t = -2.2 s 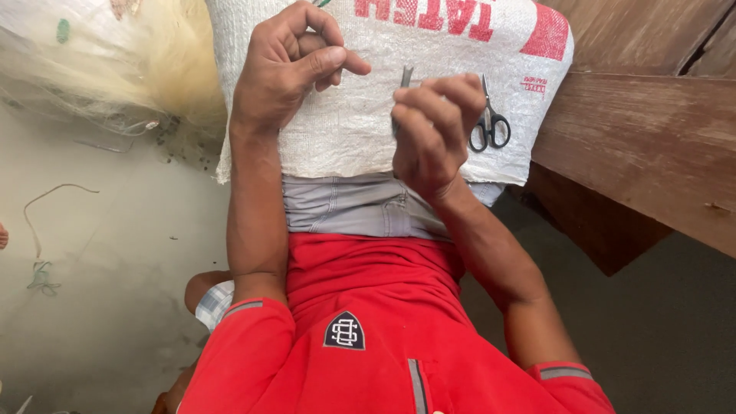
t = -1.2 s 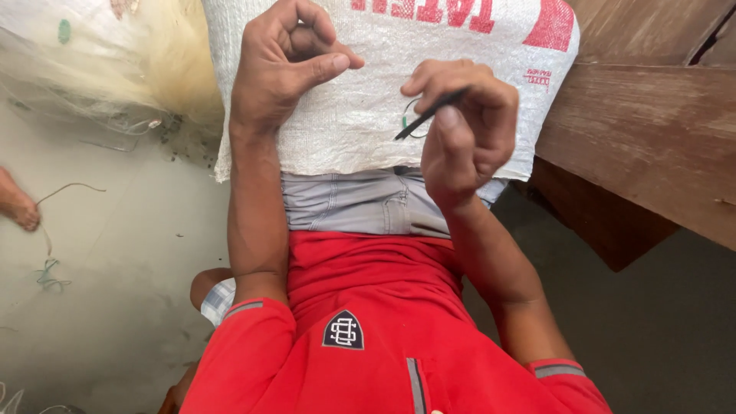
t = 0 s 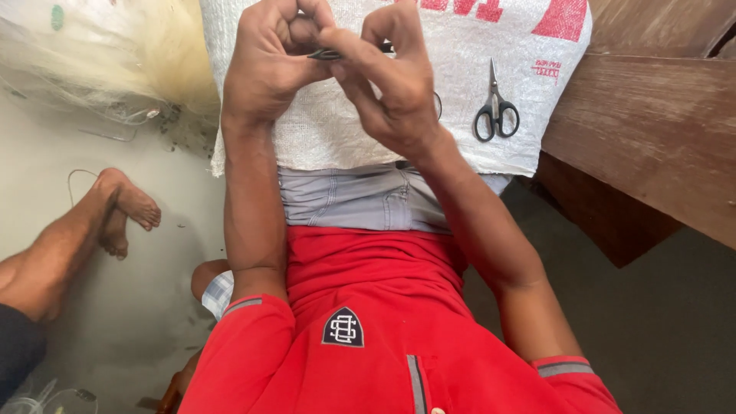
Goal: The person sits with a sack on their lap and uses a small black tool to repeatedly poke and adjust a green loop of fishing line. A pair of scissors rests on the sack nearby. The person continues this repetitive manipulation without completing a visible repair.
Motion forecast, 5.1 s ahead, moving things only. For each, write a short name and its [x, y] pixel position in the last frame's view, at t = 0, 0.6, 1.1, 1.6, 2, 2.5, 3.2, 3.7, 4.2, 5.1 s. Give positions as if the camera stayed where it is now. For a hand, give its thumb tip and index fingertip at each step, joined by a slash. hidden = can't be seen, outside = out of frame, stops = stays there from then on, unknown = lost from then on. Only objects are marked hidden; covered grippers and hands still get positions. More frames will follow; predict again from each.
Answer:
black netting needle: [351, 52] [355, 174] [409, 214] [517, 100] [589, 71] [638, 89] [358, 47] [370, 78] [384, 87] [316, 14]
left hand: [343, 69]/[330, 30] [335, 59]/[329, 35] [347, 65]/[327, 38] [350, 61]/[318, 40] [350, 64]/[318, 43] [351, 73]/[319, 50] [284, 41]/[255, 30] [275, 30]/[256, 29] [272, 36]/[252, 30] [283, 43]/[268, 55]
right hand: [336, 60]/[323, 36] [346, 182]/[350, 194] [400, 217]/[415, 218] [534, 102]/[544, 85] [617, 78]/[630, 50] [687, 102]/[691, 68] [359, 4]/[348, 3] [361, 51]/[351, 52] [374, 60]/[375, 26] [357, 17]/[330, 10]

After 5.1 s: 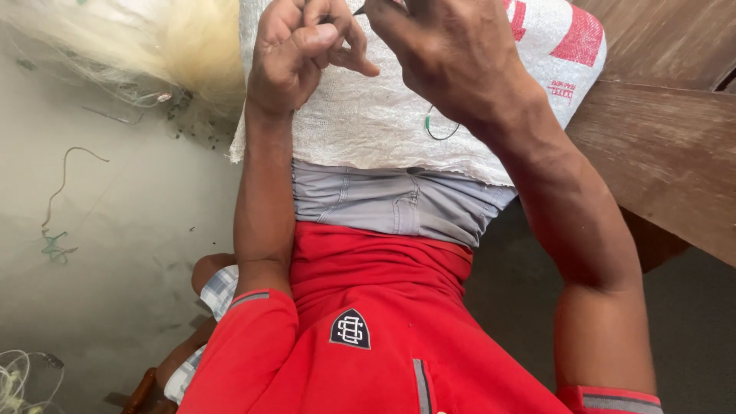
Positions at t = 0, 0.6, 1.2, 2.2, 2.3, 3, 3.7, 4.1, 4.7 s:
black netting needle: [363, 9] [373, 45] [291, 173] [409, 60] [433, 72] [393, 58] [370, 59] [436, 91] [482, 161]
left hand: [327, 34]/[310, 44] [329, 41]/[326, 45] [325, 47]/[322, 34] [365, 69]/[324, 42] [367, 71]/[326, 44] [365, 73]/[330, 44] [372, 76]/[339, 48] [359, 59]/[330, 43] [356, 75]/[333, 49]
right hand: [401, 17]/[378, 6] [379, 64]/[339, 52] [267, 216]/[258, 219] [404, 69]/[407, 47] [431, 68]/[442, 51] [393, 60]/[387, 46] [367, 64]/[357, 42] [427, 106]/[446, 100] [484, 173]/[498, 160]

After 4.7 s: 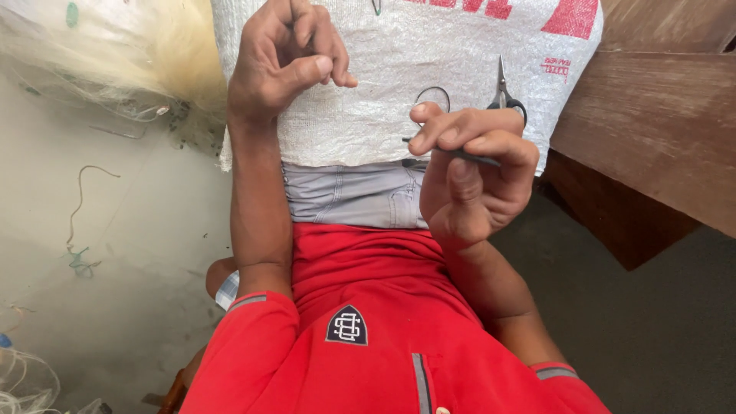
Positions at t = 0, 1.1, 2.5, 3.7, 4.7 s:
black netting needle: [457, 152] [395, 94] [391, 108] hidden [404, 45]
left hand: [329, 69]/[300, 44] [337, 89]/[316, 62] [334, 106]/[317, 87] [334, 75]/[297, 50] [325, 51]/[292, 36]
right hand: [460, 164]/[473, 149] [361, 92]/[358, 86] [368, 113]/[366, 112] [363, 130]/[346, 79] [390, 50]/[367, 44]

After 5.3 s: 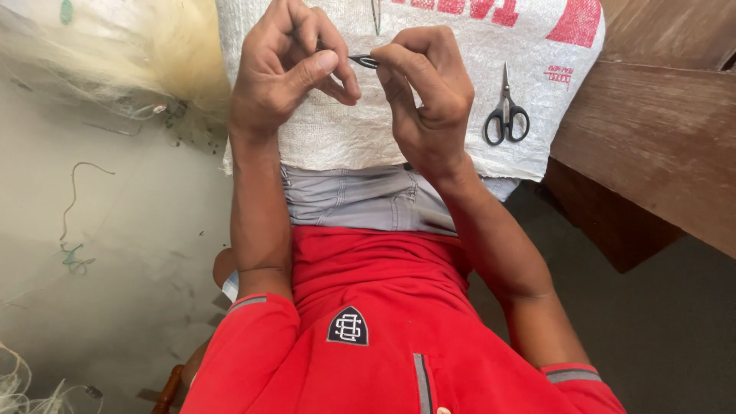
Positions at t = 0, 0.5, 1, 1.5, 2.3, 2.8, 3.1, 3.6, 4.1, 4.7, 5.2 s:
black netting needle: [382, 63] [377, 63] [378, 69] [359, 87] [374, 68] [371, 69] [380, 76] [352, 65] [394, 101] [431, 111] [429, 140]
left hand: [334, 61]/[301, 46] [330, 63]/[302, 44] [336, 64]/[313, 45] [336, 59]/[307, 44] [334, 63]/[308, 44] [335, 59]/[310, 51] [338, 64]/[312, 52] [339, 66]/[323, 48] [339, 64]/[313, 52] [329, 76]/[311, 58] [337, 74]/[321, 63]
right hand: [379, 66]/[371, 54] [375, 66]/[367, 54] [363, 70]/[366, 49] [338, 95]/[354, 85] [374, 73]/[365, 57] [362, 72]/[359, 60] [358, 73]/[371, 52] [328, 66]/[323, 32] [375, 107]/[386, 92] [435, 116]/[429, 102] [440, 145]/[434, 124]

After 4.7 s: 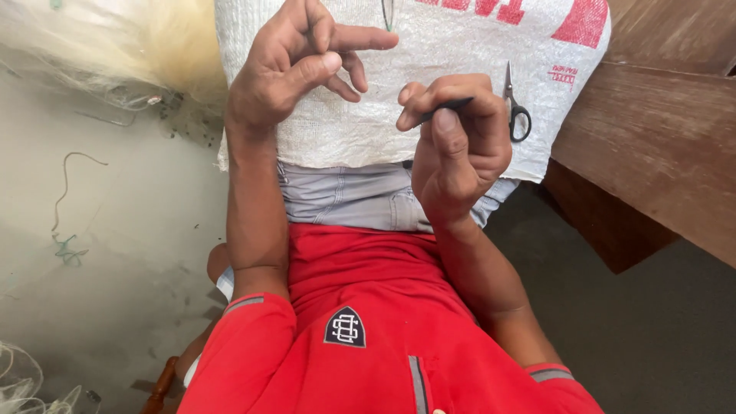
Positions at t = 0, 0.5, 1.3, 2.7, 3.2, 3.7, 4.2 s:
black netting needle: [440, 109] [437, 140] [412, 151] [394, 79] [391, 78] [396, 85] [400, 103]
left hand: [332, 69]/[314, 50] [341, 68]/[324, 56] [343, 70]/[337, 55] [326, 53]/[325, 46] [328, 53]/[330, 43] [330, 51]/[329, 38] [338, 57]/[319, 51]
right hand: [444, 115]/[439, 100] [448, 145]/[443, 123] [426, 141]/[417, 125] [400, 85]/[390, 63] [397, 85]/[389, 68] [398, 90]/[390, 78] [392, 101]/[390, 86]

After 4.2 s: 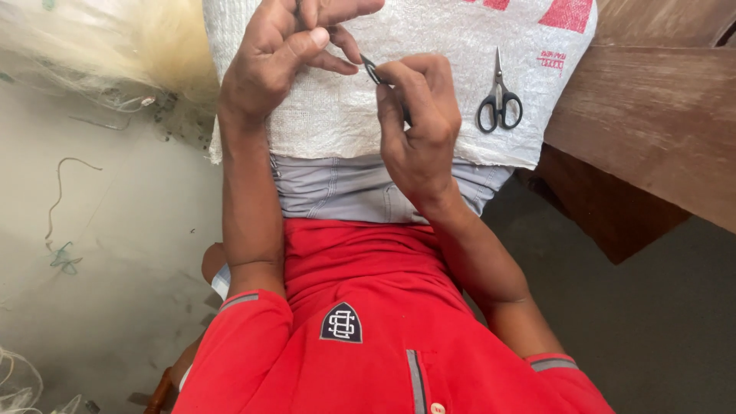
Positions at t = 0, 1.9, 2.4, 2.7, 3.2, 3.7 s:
black netting needle: [386, 87] [239, 51] [329, 41] [361, 38] [377, 31] [365, 34]
left hand: [323, 44]/[304, 39] [312, 70]/[351, 17] [310, 34]/[329, 28] [318, 23]/[332, 17] [321, 25]/[338, 19] [321, 26]/[338, 19]
right hand: [379, 87]/[375, 70] [219, 65]/[244, 55] [334, 28]/[332, 26] [401, 26]/[373, 20] [367, 41]/[373, 40] [370, 41]/[368, 33]

